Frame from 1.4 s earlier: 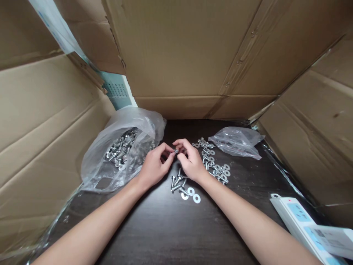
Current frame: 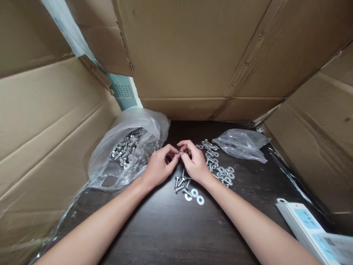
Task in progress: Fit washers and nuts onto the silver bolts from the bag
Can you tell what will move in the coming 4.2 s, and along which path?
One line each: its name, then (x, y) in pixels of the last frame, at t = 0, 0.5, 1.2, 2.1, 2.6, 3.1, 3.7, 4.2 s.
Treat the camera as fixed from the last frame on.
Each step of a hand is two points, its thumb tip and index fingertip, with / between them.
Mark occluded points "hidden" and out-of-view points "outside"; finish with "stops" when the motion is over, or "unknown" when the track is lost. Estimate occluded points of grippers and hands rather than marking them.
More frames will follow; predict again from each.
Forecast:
left hand: (178, 156)/(179, 156) (177, 155)/(178, 155) (178, 155)/(179, 156) (178, 156)/(179, 156) (179, 157)/(180, 157) (178, 156)/(178, 155) (178, 157)/(179, 156) (178, 157)/(178, 142)

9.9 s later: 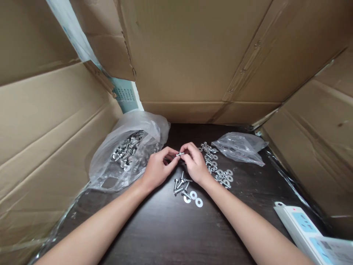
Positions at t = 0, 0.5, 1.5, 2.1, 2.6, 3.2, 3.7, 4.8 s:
right hand: (183, 155)/(181, 155) (183, 154)/(182, 156) (181, 150)/(180, 161) stops

